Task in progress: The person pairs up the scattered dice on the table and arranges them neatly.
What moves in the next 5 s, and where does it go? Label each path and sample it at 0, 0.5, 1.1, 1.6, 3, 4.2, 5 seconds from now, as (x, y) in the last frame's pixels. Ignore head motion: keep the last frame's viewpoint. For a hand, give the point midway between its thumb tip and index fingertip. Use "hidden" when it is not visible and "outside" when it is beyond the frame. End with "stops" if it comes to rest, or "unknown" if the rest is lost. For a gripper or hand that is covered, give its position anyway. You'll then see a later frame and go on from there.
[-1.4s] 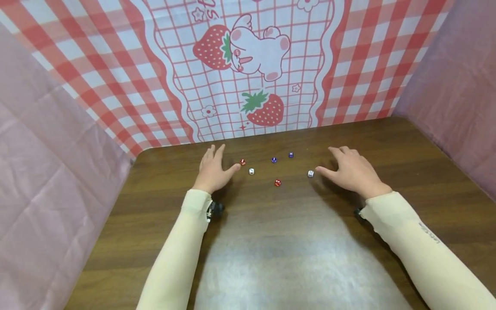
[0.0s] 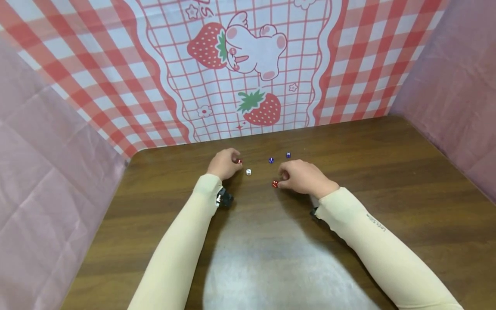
red die: (239, 161) (239, 161) (239, 162) (239, 162) (240, 158) (266, 184) (269, 200)
red die: (275, 183) (275, 182) (274, 182) hidden (296, 169) (304, 181) (302, 194)
left hand: (246, 159) (245, 163) (245, 165) (245, 166) (247, 160) (272, 187) (274, 201)
right hand: (283, 181) (279, 185) (281, 186) (281, 185) (296, 172) (307, 184) (307, 195)

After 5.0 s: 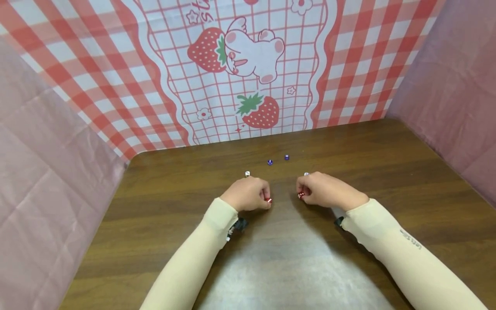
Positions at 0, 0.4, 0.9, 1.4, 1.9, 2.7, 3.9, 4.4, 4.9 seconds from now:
red die: (268, 201) (268, 206) (270, 208) (269, 212) (272, 216) (274, 218) (278, 219) stops
red die: (301, 195) (301, 201) (301, 204) (303, 208) (301, 212) (300, 215) (292, 220) (288, 221) (288, 221)
left hand: (273, 202) (272, 209) (273, 211) (272, 215) (274, 217) (277, 220) (279, 222) stops
right hand: (305, 196) (307, 202) (308, 205) (310, 207) (309, 212) (310, 214) (300, 219) (295, 220) unknown

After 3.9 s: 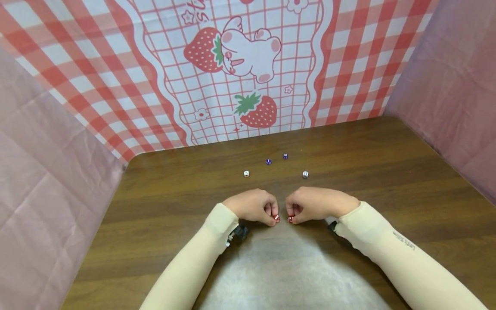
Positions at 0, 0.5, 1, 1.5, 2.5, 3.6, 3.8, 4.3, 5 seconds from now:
left hand: (278, 221) (280, 222) (282, 222) (282, 223) (273, 205) (250, 170) (250, 172) (252, 175) (251, 178)

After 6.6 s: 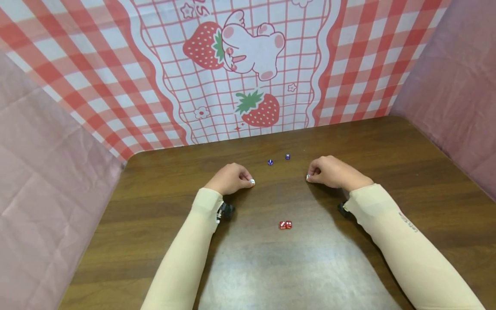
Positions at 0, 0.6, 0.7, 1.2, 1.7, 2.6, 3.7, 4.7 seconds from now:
white die: (252, 182) (258, 185) (258, 185) (259, 185) (264, 188) (267, 189) (274, 192) (277, 194)
white die: (308, 177) (307, 181) (307, 181) (305, 182) (298, 184) (297, 184) (291, 189) (288, 193)
left hand: (257, 184) (263, 187) (263, 187) (264, 188) (269, 189) (271, 191) (278, 195) (282, 196)
right hand: (312, 179) (312, 183) (312, 183) (310, 184) (303, 186) (303, 187) (297, 191) (294, 195)

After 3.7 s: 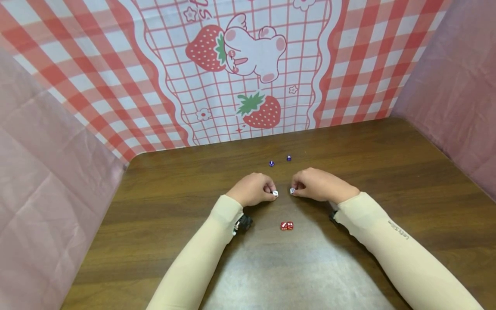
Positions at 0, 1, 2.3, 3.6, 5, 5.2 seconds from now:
blue die: (272, 163) (272, 163) (272, 163) (271, 164) (248, 179) (246, 178)
blue die: (289, 158) (289, 158) (289, 158) (287, 160) (291, 175) (292, 174)
left hand: (280, 196) (283, 197) (284, 197) (275, 163) (255, 180) (253, 179)
right hand: (298, 192) (295, 196) (291, 198) (292, 159) (296, 173) (296, 173)

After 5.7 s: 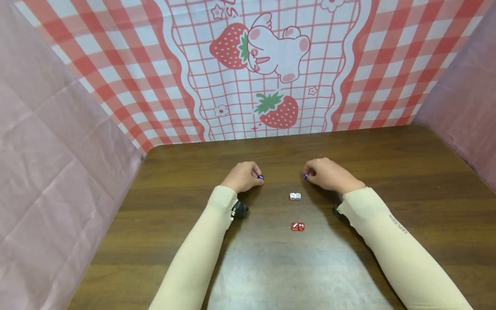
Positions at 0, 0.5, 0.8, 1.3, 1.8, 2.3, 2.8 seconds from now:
blue die: (260, 177) (262, 178) (263, 178) (269, 179) (281, 177) (286, 178) (292, 180)
blue die: (306, 176) (303, 177) (303, 177) (303, 178) (300, 178) stops
left hand: (266, 179) (268, 180) (267, 180) (274, 181) (284, 180) (290, 179) (294, 181)

